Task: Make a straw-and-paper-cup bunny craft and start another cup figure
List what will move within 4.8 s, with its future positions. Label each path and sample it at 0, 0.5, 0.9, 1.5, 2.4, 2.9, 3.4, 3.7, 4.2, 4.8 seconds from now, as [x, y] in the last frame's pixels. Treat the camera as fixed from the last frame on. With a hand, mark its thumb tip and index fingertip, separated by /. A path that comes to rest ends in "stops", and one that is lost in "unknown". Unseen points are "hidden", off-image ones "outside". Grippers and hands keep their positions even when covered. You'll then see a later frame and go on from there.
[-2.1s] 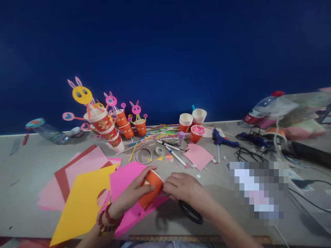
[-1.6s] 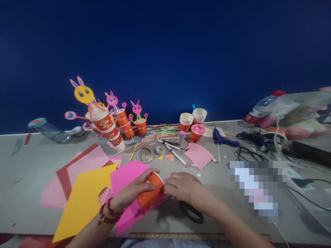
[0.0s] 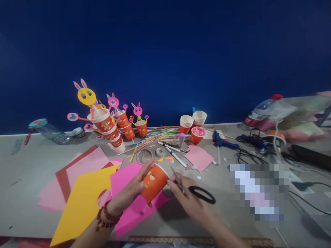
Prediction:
orange paper cup: [152, 183] [149, 180] [153, 179] [156, 183] [151, 182] [147, 186] [144, 189] [146, 185] [149, 189] [151, 183]
black-handled scissors: [187, 190] [179, 191] [182, 205] [188, 218] [182, 194] [183, 193] [181, 194] [183, 199] [181, 212] [183, 210]
right hand: [169, 179]/[172, 190] [163, 186]/[166, 197] [166, 195]/[168, 204] [165, 198]/[167, 202] [163, 190]/[168, 210] [165, 188]/[169, 203] [163, 186]/[166, 211] [170, 202]/[162, 205] [163, 202]/[169, 215] [167, 200]/[171, 212]

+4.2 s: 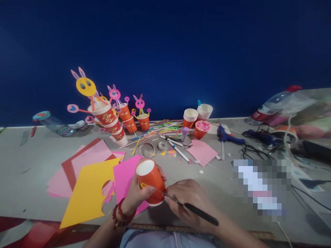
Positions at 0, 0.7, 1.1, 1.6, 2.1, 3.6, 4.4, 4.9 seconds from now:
black-handled scissors: [184, 205] [185, 204] [188, 220] [183, 200] [186, 200] [186, 218] [193, 193] [190, 205]
left hand: [156, 186]/[159, 171] [154, 172]/[164, 171] [158, 169]/[161, 170] [158, 174]/[161, 169] [155, 170]/[164, 172] [161, 170]/[162, 172] [149, 170]/[161, 164] [149, 172]/[161, 165]
right hand: [166, 195]/[171, 208] [170, 194]/[173, 205] [166, 199]/[171, 202] [167, 192]/[172, 206] [169, 193]/[174, 205] [165, 200]/[171, 203] [173, 190]/[181, 204] [171, 195]/[177, 208]

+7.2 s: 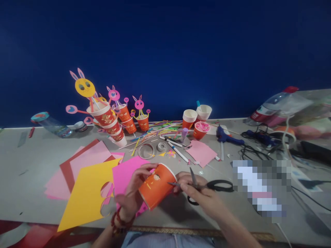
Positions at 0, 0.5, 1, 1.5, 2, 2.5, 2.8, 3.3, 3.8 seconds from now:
orange paper cup: [157, 186] [164, 187] [164, 174] [160, 172] [166, 178] [166, 190] [165, 199] [164, 203] [156, 211]
black-handled scissors: [199, 187] [201, 188] [194, 192] [191, 188] [193, 185] [193, 186] [194, 187] [195, 189] [193, 193]
left hand: [128, 192]/[147, 176] [163, 185]/[158, 184] [167, 183]/[167, 184] [165, 181]/[169, 182] [164, 180]/[166, 184] [164, 183]/[164, 187] [165, 186]/[163, 191] [165, 180]/[160, 186] [172, 189]/[163, 190]
right hand: [180, 183]/[176, 198] [182, 179]/[176, 189] [176, 179]/[169, 186] [174, 175]/[170, 187] [175, 174]/[168, 172] [175, 176]/[176, 190] [175, 181]/[178, 194] [175, 185]/[178, 194] [176, 202]/[176, 204]

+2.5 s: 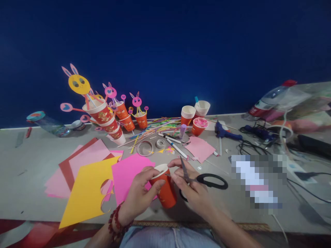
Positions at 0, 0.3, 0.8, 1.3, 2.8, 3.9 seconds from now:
orange paper cup: [164, 186] [163, 194] [162, 198] [155, 206] [153, 207] [155, 211]
black-handled scissors: [191, 180] [191, 182] [193, 184] [191, 188] [186, 184] [181, 182]
left hand: [163, 179]/[163, 183] [163, 182]/[161, 186] [164, 176]/[159, 182] [170, 184]/[162, 185] [163, 184]/[162, 188] [174, 185]/[164, 191]
right hand: [173, 172]/[174, 185] [173, 177]/[177, 189] [173, 180]/[176, 190] [174, 197]/[175, 198] [170, 190]/[173, 198] [169, 201]/[174, 200]

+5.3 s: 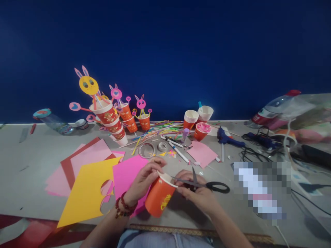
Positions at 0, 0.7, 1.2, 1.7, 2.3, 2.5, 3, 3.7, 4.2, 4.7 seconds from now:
orange paper cup: [160, 195] [164, 190] [168, 190] [166, 181] [167, 180] [166, 177] [165, 176] [158, 167] [156, 165] [155, 161]
black-handled scissors: [200, 185] [200, 184] [197, 180] [197, 182] [205, 190] [199, 202] [196, 203] [191, 190] [189, 193] [187, 183]
left hand: [155, 173]/[162, 175] [154, 191]/[170, 179] [164, 185]/[165, 182] [163, 183]/[162, 180] [164, 176]/[164, 177] [163, 175]/[163, 176] [163, 176]/[165, 177] [160, 175]/[166, 173] [159, 171]/[163, 171] [158, 168]/[163, 168]
right hand: [176, 187]/[177, 189] [178, 188]/[177, 186] [176, 184]/[175, 184] [176, 183]/[172, 177] [184, 177]/[178, 178] [179, 187]/[179, 201] [177, 187]/[175, 197] [175, 176]/[166, 183] [171, 179]/[164, 182] [171, 172]/[165, 175]

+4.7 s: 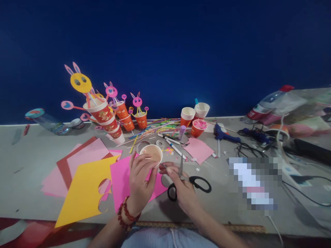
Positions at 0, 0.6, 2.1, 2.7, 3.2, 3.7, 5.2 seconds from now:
black-handled scissors: [184, 179] [183, 181] [182, 184] [182, 177] [182, 175] [180, 182] [177, 187]
left hand: [155, 166]/[160, 165] [155, 164]/[158, 164] [154, 166]/[157, 166] [154, 166]/[159, 165] [155, 166]/[159, 165] [153, 167]/[156, 167] [149, 171]/[152, 148]
right hand: [168, 168]/[162, 172] [167, 170]/[160, 172] [166, 174]/[161, 178] [167, 166]/[162, 175] [168, 165]/[162, 175] [165, 171]/[160, 179] [160, 180]/[159, 190]

